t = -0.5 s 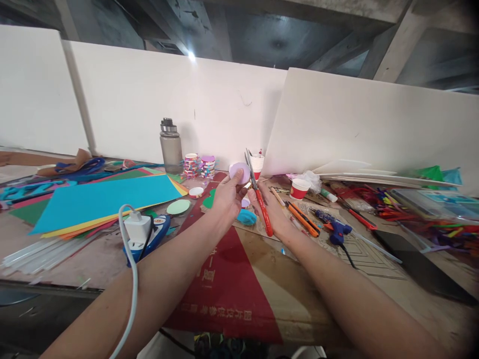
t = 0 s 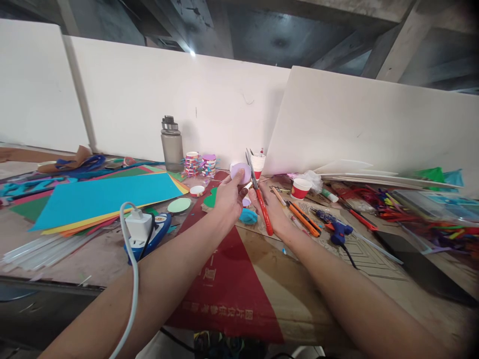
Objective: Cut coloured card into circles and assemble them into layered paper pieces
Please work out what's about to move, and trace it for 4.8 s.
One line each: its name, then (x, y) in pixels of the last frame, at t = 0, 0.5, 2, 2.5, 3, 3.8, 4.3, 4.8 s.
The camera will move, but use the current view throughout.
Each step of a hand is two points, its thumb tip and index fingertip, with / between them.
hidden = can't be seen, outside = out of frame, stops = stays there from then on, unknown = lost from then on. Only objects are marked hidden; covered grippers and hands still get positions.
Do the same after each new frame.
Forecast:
red and yellow handled scissors: (257, 190) (256, 191) hidden (262, 186) (264, 183) (265, 185) (266, 187) (270, 177)
purple card circle: (240, 173) (240, 175) (243, 174) (242, 173) (244, 173) (242, 174) (242, 176) (253, 188)
left hand: (245, 168)/(242, 171) (245, 170)/(243, 173) (249, 170)/(245, 171) (249, 170)/(245, 170) (252, 170)/(248, 171) (251, 173)/(246, 172) (249, 176)/(245, 174) (262, 196)/(259, 194)

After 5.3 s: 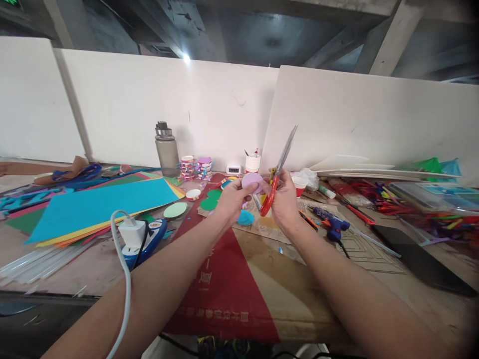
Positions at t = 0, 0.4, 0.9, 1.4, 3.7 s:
red and yellow handled scissors: (276, 177) (274, 177) (278, 177) (282, 179) (251, 188)
purple card circle: (252, 182) (250, 183) (255, 185) (259, 180) (231, 173)
left hand: (261, 184)/(257, 182) (261, 183)/(257, 183) (263, 185)/(260, 185) (266, 185)/(262, 188) (240, 165)/(235, 169)
right hand: (260, 180)/(271, 171) (258, 181)/(269, 172) (261, 181)/(273, 175) (264, 178)/(274, 179) (239, 197)/(245, 194)

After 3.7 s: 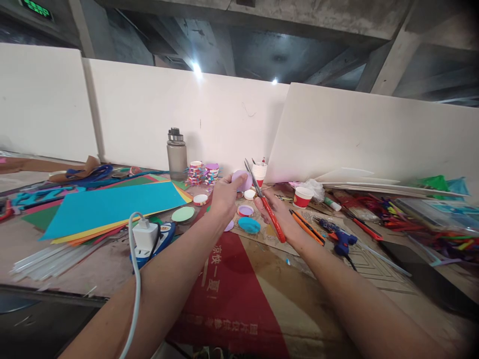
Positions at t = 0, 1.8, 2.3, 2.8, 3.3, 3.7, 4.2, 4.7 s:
purple card circle: (242, 181) (244, 182) (243, 181) (242, 182) (244, 186) (243, 187) (242, 190) (242, 192)
left hand: (252, 173)/(246, 177) (256, 178)/(248, 180) (256, 179)/(249, 180) (254, 179)/(248, 182) (258, 184)/(250, 185) (256, 187)/(247, 188) (254, 191)/(246, 191) (255, 195)/(246, 193)
right hand: (250, 205)/(254, 202) (254, 200)/(256, 203) (255, 200)/(259, 205) (257, 201)/(260, 205) (258, 202)/(259, 204) (258, 204)/(262, 207) (259, 207)/(262, 209) (258, 208)/(257, 204)

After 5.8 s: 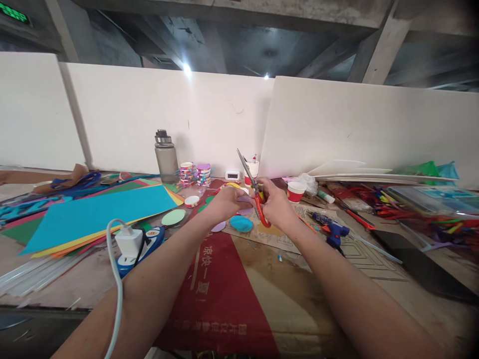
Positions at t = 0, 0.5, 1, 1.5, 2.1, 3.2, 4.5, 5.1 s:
red and yellow handled scissors: (255, 189) (267, 186) (264, 189) (252, 195) stops
purple card circle: (245, 200) (247, 195) (238, 185) (233, 183) stops
left hand: (252, 207)/(244, 209) (259, 195)/(255, 194) (245, 182)/(243, 184) (238, 178)/(233, 180) (240, 179)/(236, 181) (239, 181)/(236, 184) (243, 182)/(236, 185) (243, 184)/(237, 185)
right hand: (251, 200)/(250, 183) (252, 192)/(261, 181) (250, 191)/(254, 182) (244, 204)/(245, 192) (245, 203)/(246, 186) (245, 204)/(245, 190) (246, 204)/(248, 186) (247, 205)/(248, 186)

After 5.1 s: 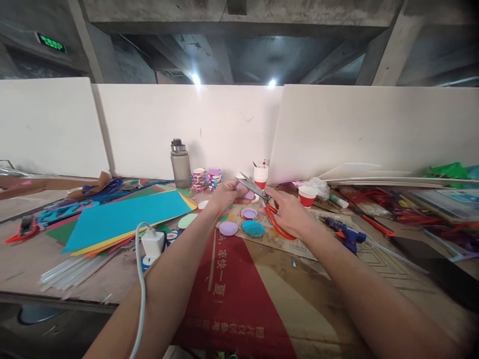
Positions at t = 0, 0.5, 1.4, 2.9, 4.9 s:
red and yellow handled scissors: (266, 198) (267, 198) (265, 199) (278, 187) (268, 196)
purple card circle: (245, 190) (245, 192) (244, 194) (258, 196) (247, 189)
left hand: (256, 189)/(249, 190) (256, 191)/(248, 192) (256, 194)/(250, 194) (269, 193)/(266, 195) (255, 183)/(249, 185)
right hand: (259, 209)/(260, 190) (262, 209)/(261, 190) (261, 211)/(261, 190) (264, 192)/(271, 183) (258, 201)/(261, 201)

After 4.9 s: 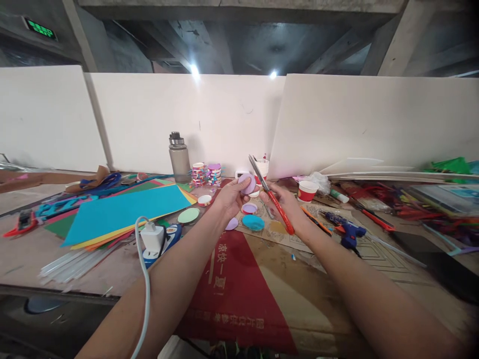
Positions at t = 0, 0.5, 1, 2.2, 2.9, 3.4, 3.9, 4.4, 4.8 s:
red and yellow handled scissors: (268, 190) (276, 181) hidden (268, 231) (258, 253) stops
purple card circle: (246, 183) (248, 181) (246, 180) (232, 184) (252, 190) (241, 190) (238, 185) (230, 187) (231, 189)
blue and pale green card circle: hidden hidden hidden (241, 181) (263, 192) (259, 190) (256, 198) (253, 205) (253, 205)
left hand: (255, 177)/(249, 180) (253, 173)/(247, 179) (257, 179)/(250, 180) (239, 177)/(235, 177) (258, 187)/(255, 185) (246, 185)/(245, 182) (239, 183)/(238, 178) (228, 177)/(230, 179) (234, 186)/(232, 182)
right hand: (258, 196)/(261, 196) (264, 183)/(265, 179) unknown

